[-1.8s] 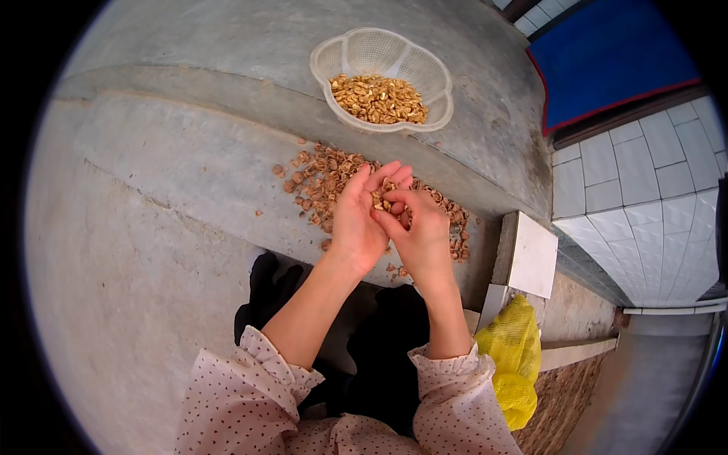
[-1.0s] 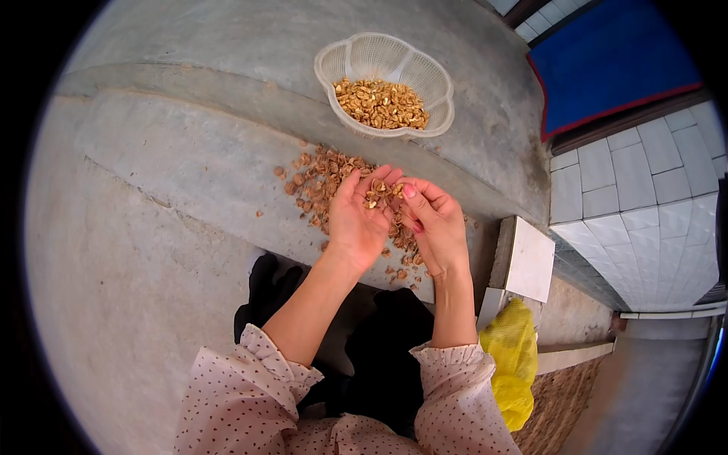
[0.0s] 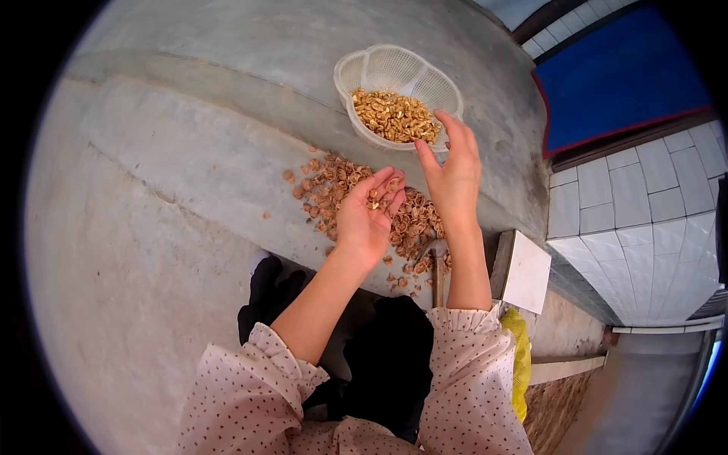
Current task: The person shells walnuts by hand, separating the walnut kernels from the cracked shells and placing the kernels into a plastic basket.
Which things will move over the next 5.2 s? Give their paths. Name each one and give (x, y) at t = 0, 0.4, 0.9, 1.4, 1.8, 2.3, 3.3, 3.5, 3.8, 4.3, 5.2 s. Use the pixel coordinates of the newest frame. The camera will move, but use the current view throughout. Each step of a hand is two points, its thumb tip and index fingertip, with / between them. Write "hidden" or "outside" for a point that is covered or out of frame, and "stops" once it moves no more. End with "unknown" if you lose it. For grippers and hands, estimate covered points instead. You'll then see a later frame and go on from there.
cracked walnut pieces: (383, 193) (377, 198) (382, 196) (402, 189) (391, 191) hidden hidden hidden hidden hidden hidden
cracked walnut: hidden hidden hidden hidden hidden hidden (404, 204) (412, 207) (425, 207) (407, 204) (399, 198)
left hand: (372, 176)/(390, 170) (359, 170)/(393, 168) (361, 166)/(397, 168) (385, 176)/(399, 169) (379, 177)/(395, 172) (456, 243)/(457, 206) (396, 190)/(406, 183) (395, 186)/(403, 182) (422, 196)/(423, 189) (394, 188)/(410, 186) (389, 185)/(404, 178)
right hand: (425, 145)/(432, 130) (379, 205)/(378, 185) (390, 196)/(388, 185) (411, 185)/(407, 181) (450, 150)/(448, 142) (398, 230)/(402, 216) (394, 219)/(412, 189) (405, 219)/(423, 194) (415, 220)/(428, 194) (412, 216)/(426, 199) (395, 209)/(408, 193)

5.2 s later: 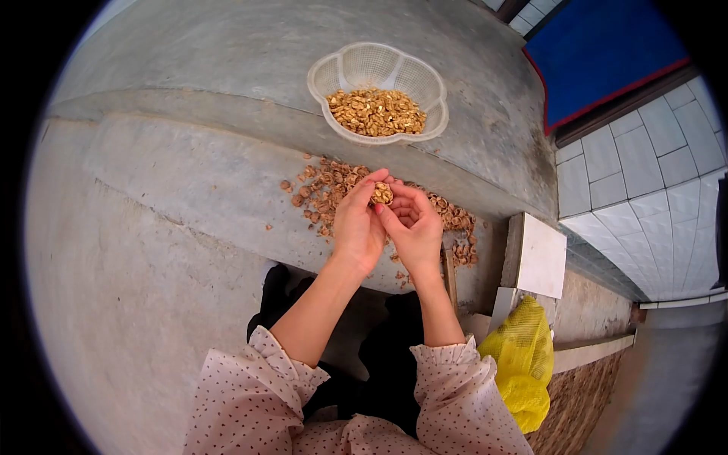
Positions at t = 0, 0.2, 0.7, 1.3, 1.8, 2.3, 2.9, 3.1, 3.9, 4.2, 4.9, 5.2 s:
cracked walnut: (381, 193) (380, 196) (375, 198) (408, 197) (419, 195) (402, 192) (417, 189) (417, 192) (410, 192) (410, 196) (413, 202) (412, 205)
left hand: (369, 182)/(383, 173) (366, 184)/(381, 175) (365, 183)/(378, 180) (384, 181)/(394, 176) (403, 191)/(414, 186) (373, 182)/(386, 180) (415, 195)/(420, 174) (417, 199)/(424, 177) (407, 191)/(416, 178) (403, 195)/(413, 184) (407, 192)/(418, 183) (410, 199)/(420, 192)
right hand: (378, 205)/(390, 187) (379, 208)/(387, 190) (390, 211)/(393, 193) (395, 203)/(410, 181) (411, 206)/(416, 182) (401, 198)/(405, 182) (428, 187)/(420, 186) (432, 186)/(419, 187) (417, 192)/(406, 177) (412, 197)/(402, 183) (419, 195)/(407, 189) (415, 201)/(405, 188)

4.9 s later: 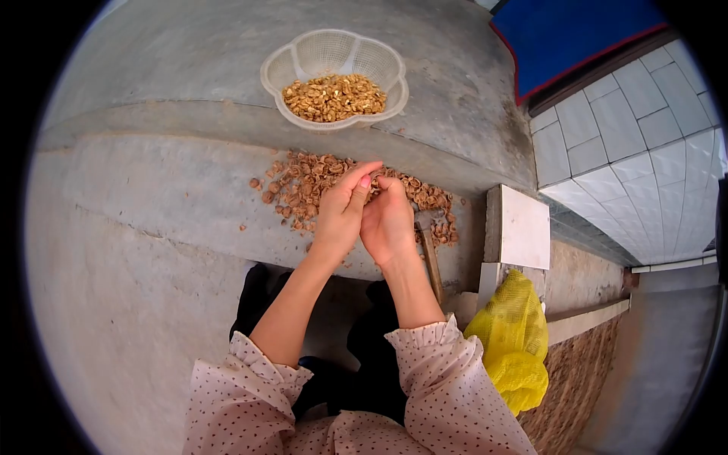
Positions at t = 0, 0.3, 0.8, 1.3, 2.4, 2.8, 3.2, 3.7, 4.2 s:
cracked walnut: (374, 184) (373, 187) (358, 195) (309, 177) (345, 180) (327, 182) (349, 182) (367, 176) (341, 186)
left hand: (366, 174)/(377, 164) (369, 181)/(381, 173) (344, 171)/(352, 160) (305, 167)/(325, 165) (335, 166)/(348, 168) (318, 165)/(333, 166) (334, 169)/(350, 160) (345, 167)/(357, 159) (327, 167)/(350, 166)
right hand: (380, 176)/(368, 171) (376, 183)/(366, 170) (364, 176)/(354, 167) (315, 207)/(323, 173) (355, 195)/(352, 165) (352, 198)/(352, 163) (350, 193)/(357, 169) (362, 187)/(372, 166) (341, 199)/(351, 184)

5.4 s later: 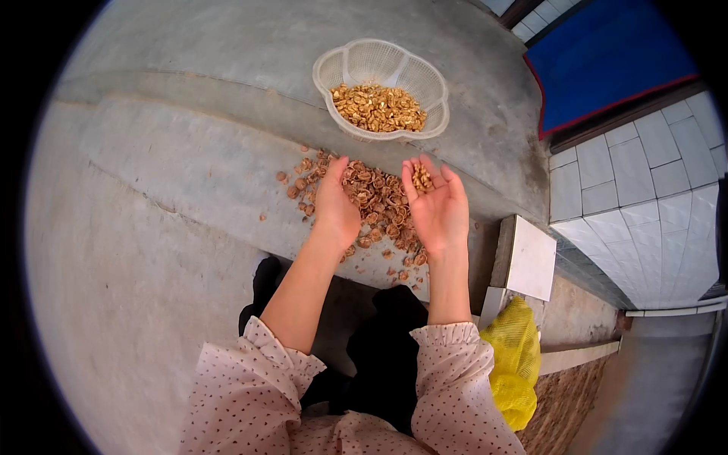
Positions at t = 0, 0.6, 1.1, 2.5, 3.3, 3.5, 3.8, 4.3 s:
cracked walnut: hidden (375, 235) (379, 182) (397, 193) (400, 189) (396, 189) (403, 184) (405, 187)
left hand: (346, 157)/(350, 155) (276, 144)/(286, 142) (358, 166)/(363, 162) (390, 182)/(397, 176) (390, 176)/(394, 175) (385, 175)/(390, 175) (392, 177)/(397, 174) (393, 182)/(396, 179)
right hand: (448, 161)/(425, 153) (372, 240)/(376, 230) (371, 191)/(383, 177) (394, 200)/(399, 180) (404, 197)/(407, 178) (400, 197)/(403, 178) (406, 189)/(408, 175) (405, 190)/(407, 177)

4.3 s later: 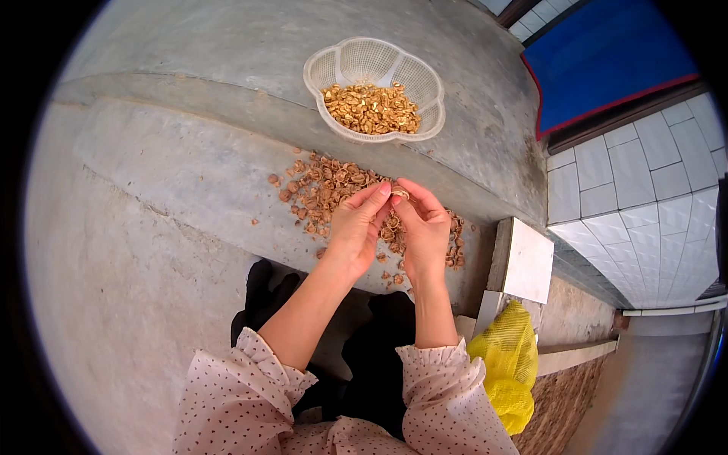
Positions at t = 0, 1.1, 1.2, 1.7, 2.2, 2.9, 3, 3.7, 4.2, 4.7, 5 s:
cracked walnut: (398, 192) (402, 205) (400, 204) (372, 213) (368, 214) (385, 188) (392, 184) (380, 190) (378, 194) (396, 197) (381, 201)
left hand: (385, 187)/(389, 184) (394, 202)/(402, 197) (388, 199)/(396, 193) (372, 195)/(382, 187) (372, 195)/(390, 183) (367, 180)/(385, 173) (376, 185)/(390, 174) (366, 180)/(384, 172) (362, 177)/(377, 172) (387, 192)/(390, 183) (378, 189)/(388, 182)
right hand: (398, 196)/(400, 182) (396, 221)/(399, 193) (396, 220)/(401, 190) (388, 213)/(386, 186) (413, 192)/(414, 176) (391, 188)/(391, 180) (396, 186)/(395, 178) (385, 198)/(391, 182) (393, 192)/(396, 186) (404, 194)/(402, 187) (423, 191)/(420, 181)

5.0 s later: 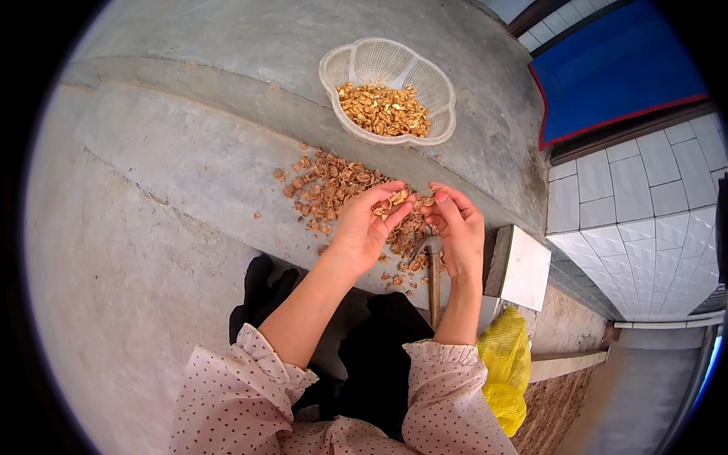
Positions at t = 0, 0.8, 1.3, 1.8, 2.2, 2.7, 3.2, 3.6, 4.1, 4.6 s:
small cracked walnut piece: hidden hidden hidden (344, 251) (353, 243) (398, 195) (413, 200) stops
left hand: (390, 190)/(400, 184) (371, 176)/(399, 176) (363, 164)/(379, 172) (304, 146)/(300, 135) (315, 151)/(319, 145) (393, 189)/(397, 182) (412, 200)/(414, 183) (401, 194)/(411, 182) stops
right hand: (434, 195)/(431, 185) (387, 212)/(391, 202) (435, 143)/(433, 141) (351, 249)/(352, 237) (349, 248)/(352, 235) (396, 206)/(407, 186) (413, 213)/(419, 187) (420, 211)/(436, 182) (408, 209)/(416, 188) (411, 206)/(415, 191)

